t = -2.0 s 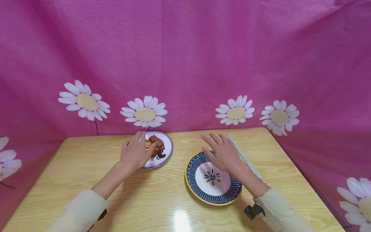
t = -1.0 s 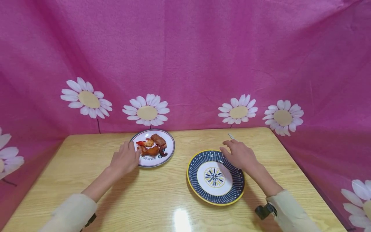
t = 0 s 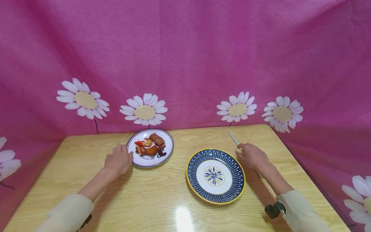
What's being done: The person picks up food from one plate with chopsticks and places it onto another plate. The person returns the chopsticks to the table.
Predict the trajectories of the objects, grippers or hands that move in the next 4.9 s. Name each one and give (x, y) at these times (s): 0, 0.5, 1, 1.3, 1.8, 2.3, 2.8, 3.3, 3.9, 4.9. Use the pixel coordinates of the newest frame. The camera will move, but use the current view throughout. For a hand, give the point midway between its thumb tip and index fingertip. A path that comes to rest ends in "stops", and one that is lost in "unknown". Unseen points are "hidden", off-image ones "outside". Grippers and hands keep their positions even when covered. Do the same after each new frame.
pair of pale chopsticks: (241, 148) (243, 151) (242, 151) (241, 151) (241, 150) (240, 149) (240, 149) (238, 142) (231, 140) (217, 140)
right hand: (238, 149) (245, 153) (247, 156) (247, 156) (249, 159) (248, 158) (248, 158) (248, 151) (240, 146) (226, 146)

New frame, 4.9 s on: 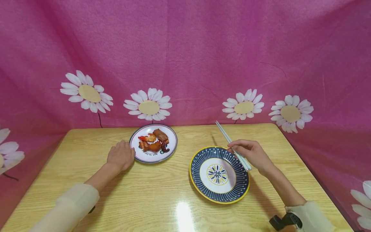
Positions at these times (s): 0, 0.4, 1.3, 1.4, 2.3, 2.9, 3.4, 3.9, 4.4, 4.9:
pair of pale chopsticks: (232, 144) (227, 146) (221, 149) (219, 148) (211, 145) (202, 141) (195, 139) (191, 137) (187, 135) (185, 133)
right hand: (231, 145) (229, 146) (218, 153) (218, 152) (211, 139) (202, 135) (195, 134) (191, 131) (187, 130) (185, 128)

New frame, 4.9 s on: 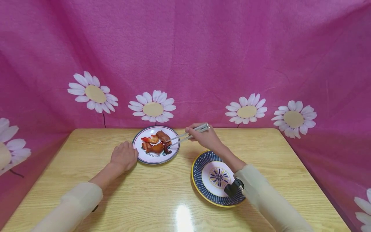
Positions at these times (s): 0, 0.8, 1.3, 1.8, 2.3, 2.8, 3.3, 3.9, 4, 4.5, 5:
pair of pale chopsticks: (188, 135) (187, 135) (192, 134) (198, 132) (213, 135) (229, 138) (234, 142) (234, 147) (234, 147) (234, 147) (236, 144)
dark curled octopus tentacle: (167, 148) (166, 148) (167, 147) (169, 145) (182, 146) (195, 150) (201, 155) (205, 161) (205, 161) stops
right hand: (188, 130) (190, 126) (195, 125) (202, 122) (216, 124) (230, 128) (234, 132) (236, 136) (235, 137) (234, 135) (238, 131)

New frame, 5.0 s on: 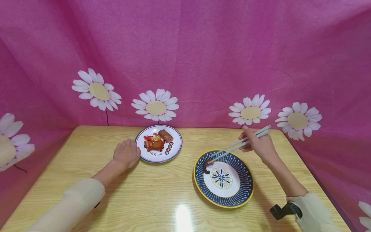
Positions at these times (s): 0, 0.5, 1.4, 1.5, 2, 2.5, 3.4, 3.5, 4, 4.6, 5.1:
pair of pale chopsticks: (239, 145) (233, 133) (210, 127) (208, 127) (198, 127) (193, 127) (188, 129) (188, 129) (192, 128) (196, 128) (203, 128)
brown rectangular meat piece: (166, 135) (166, 135) (166, 135) (166, 135) (166, 135) (166, 135) (165, 136) (165, 136) (166, 135) (169, 135) (175, 132)
right hand: (241, 132) (234, 124) (215, 119) (213, 119) (202, 119) (198, 119) (194, 120) (195, 120) (200, 120) (204, 120) (213, 120)

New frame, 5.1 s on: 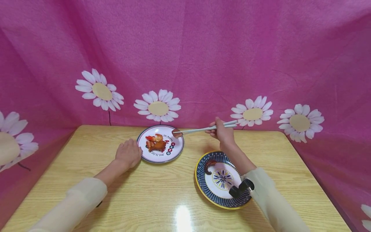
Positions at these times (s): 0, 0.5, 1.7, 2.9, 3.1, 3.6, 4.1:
pair of pale chopsticks: (205, 129) (218, 130) (246, 142) (259, 154) (260, 155) (261, 159) (262, 160)
brown rectangular meat piece: (177, 133) (187, 133) (208, 142) (219, 155) (221, 157) (222, 161) (222, 163)
right hand: (215, 121) (227, 123) (253, 133) (264, 144) (266, 145) (266, 149) (266, 151)

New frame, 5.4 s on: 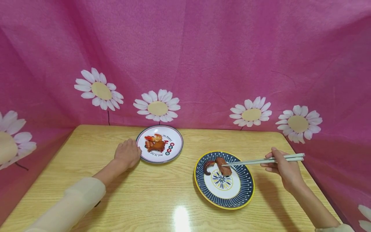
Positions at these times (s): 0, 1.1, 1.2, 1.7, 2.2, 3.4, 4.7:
pair of pale chopsticks: (263, 161) (242, 145) (239, 145) (222, 140) (207, 138) (184, 137) (184, 140)
right hand: (266, 150) (245, 136) (242, 135) (224, 131) (211, 129) (188, 128) (191, 130)

